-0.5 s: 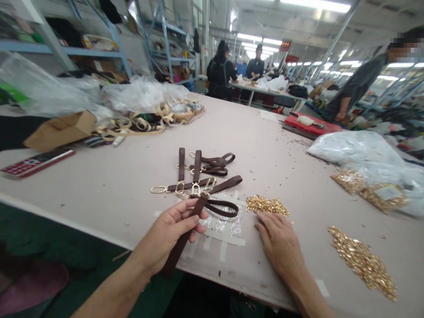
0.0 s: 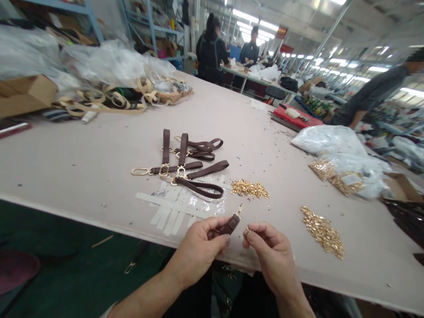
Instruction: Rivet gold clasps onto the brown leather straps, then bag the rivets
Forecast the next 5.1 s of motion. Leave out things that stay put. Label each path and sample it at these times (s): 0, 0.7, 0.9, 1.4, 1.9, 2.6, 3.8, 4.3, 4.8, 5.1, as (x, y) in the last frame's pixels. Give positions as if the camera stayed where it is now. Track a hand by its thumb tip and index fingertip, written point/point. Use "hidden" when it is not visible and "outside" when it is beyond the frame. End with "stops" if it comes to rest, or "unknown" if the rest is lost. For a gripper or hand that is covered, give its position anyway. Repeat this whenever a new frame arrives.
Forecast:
brown leather strap with gold clasp: (226, 230) (232, 246) (237, 250) (237, 240) (242, 237) (238, 235) hidden hidden hidden hidden
brown leather strap with gold clasp: (197, 187) (197, 187) (197, 187) (197, 187) (197, 187) (197, 187) (197, 194) (200, 203) (205, 216) (208, 225)
left hand: (233, 240)/(239, 222) (241, 253)/(250, 233) (241, 258)/(246, 240) (242, 244)/(241, 229) (251, 245)/(248, 232) (248, 241)/(246, 239) (189, 183)/(188, 183) unknown
right hand: (248, 233)/(247, 230) (241, 248)/(239, 247) (244, 254)/(248, 252) (299, 230)/(297, 225) (307, 218)/(300, 213) (251, 243)/(249, 243) unknown

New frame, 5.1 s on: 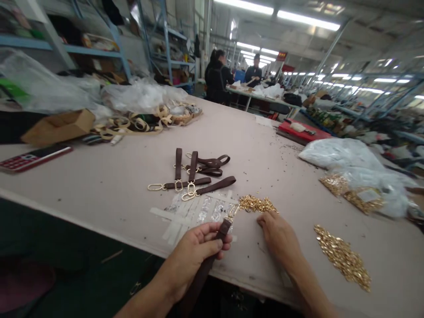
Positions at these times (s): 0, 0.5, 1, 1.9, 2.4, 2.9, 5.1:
brown leather strap with gold clasp: (217, 241) (224, 245) (236, 245) (239, 251) (240, 253) (240, 255) hidden
left hand: (226, 243)/(227, 229) (233, 249)/(235, 234) (243, 259)/(250, 239) (245, 252)/(245, 247) unknown
right hand: (264, 221)/(259, 225) (258, 225)/(256, 230) (243, 249)/(241, 251) (328, 233)/(317, 221) (316, 238)/(304, 233) (309, 236)/(298, 232) (334, 302)/(329, 284)

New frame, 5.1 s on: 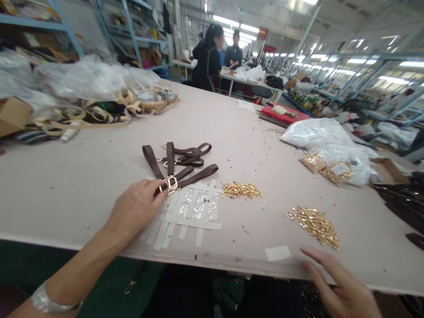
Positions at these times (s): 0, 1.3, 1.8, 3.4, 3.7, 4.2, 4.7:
brown leather strap with gold clasp: (169, 181) (173, 214) (207, 248) (232, 243) (228, 249) (226, 248) (226, 253)
left hand: (166, 191)/(165, 185) (172, 216)/(185, 206) (218, 253)/(230, 236) (243, 257)/(237, 249) (242, 257)/(238, 247) (238, 256)/(237, 248) (232, 259)/(240, 255)
right hand: (310, 268)/(306, 253) (230, 232)/(230, 232) (219, 252)/(218, 254) (287, 212)/(280, 207) (286, 210)/(283, 206) (242, 252)/(240, 251) (242, 258)/(242, 265)

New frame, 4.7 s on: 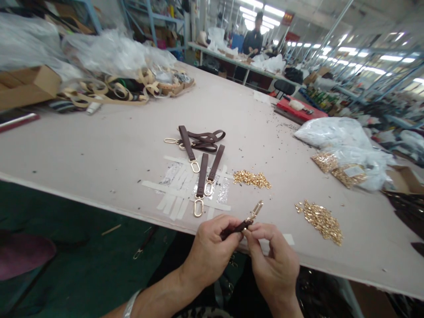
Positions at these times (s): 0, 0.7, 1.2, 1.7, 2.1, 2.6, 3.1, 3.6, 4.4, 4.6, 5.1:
brown leather strap with gold clasp: (202, 176) (202, 172) (205, 178) (204, 179) (207, 190) (226, 220) (238, 233) (240, 234) (242, 228) (242, 227) (243, 224)
left hand: (241, 235)/(249, 232) (198, 192)/(215, 192) (199, 185)/(209, 190) (202, 189)/(210, 192) (207, 191)/(212, 193) (233, 226)/(239, 214) (243, 240)/(255, 231) (245, 241)/(252, 231) unknown

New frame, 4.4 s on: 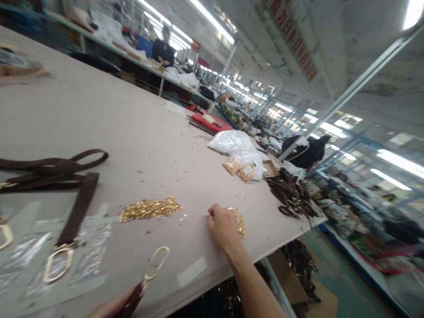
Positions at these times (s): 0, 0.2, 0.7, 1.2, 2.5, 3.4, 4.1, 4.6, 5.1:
brown leather strap with gold clasp: (122, 317) (123, 314) (126, 307) (124, 306) hidden hidden hidden hidden hidden
right hand: (216, 215)/(212, 212) (216, 214)/(212, 208) (194, 235)/(197, 230) (147, 303)/(144, 303) (227, 279)/(231, 266) (153, 243)/(153, 248) outside outside (220, 214)/(216, 213)

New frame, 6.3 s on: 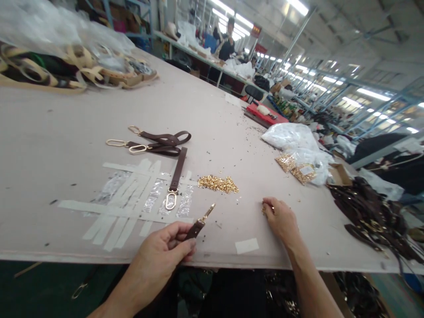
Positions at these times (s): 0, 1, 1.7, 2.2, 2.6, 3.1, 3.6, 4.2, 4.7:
brown leather strap with gold clasp: (191, 233) (190, 236) (228, 274) hidden hidden hidden hidden hidden hidden
brown leather strap with gold clasp: (178, 170) (178, 170) (178, 170) (178, 169) (168, 181) (200, 200) (194, 263) (195, 259) (203, 262)
left hand: (199, 240)/(200, 232) (197, 244)/(200, 239) (200, 245)/(210, 243) (165, 180)/(179, 185) (171, 192)/(184, 193) (198, 205)/(212, 199) (208, 251)/(218, 236) (205, 265)/(214, 269) (205, 266)/(214, 272)
right hand: (267, 206)/(263, 201) (203, 240)/(201, 240) (243, 269)/(247, 256) (280, 264)/(276, 251) (224, 204)/(224, 194) (237, 204)/(234, 200) (221, 248)/(220, 246) (211, 262)/(210, 260) (211, 265)/(219, 265)

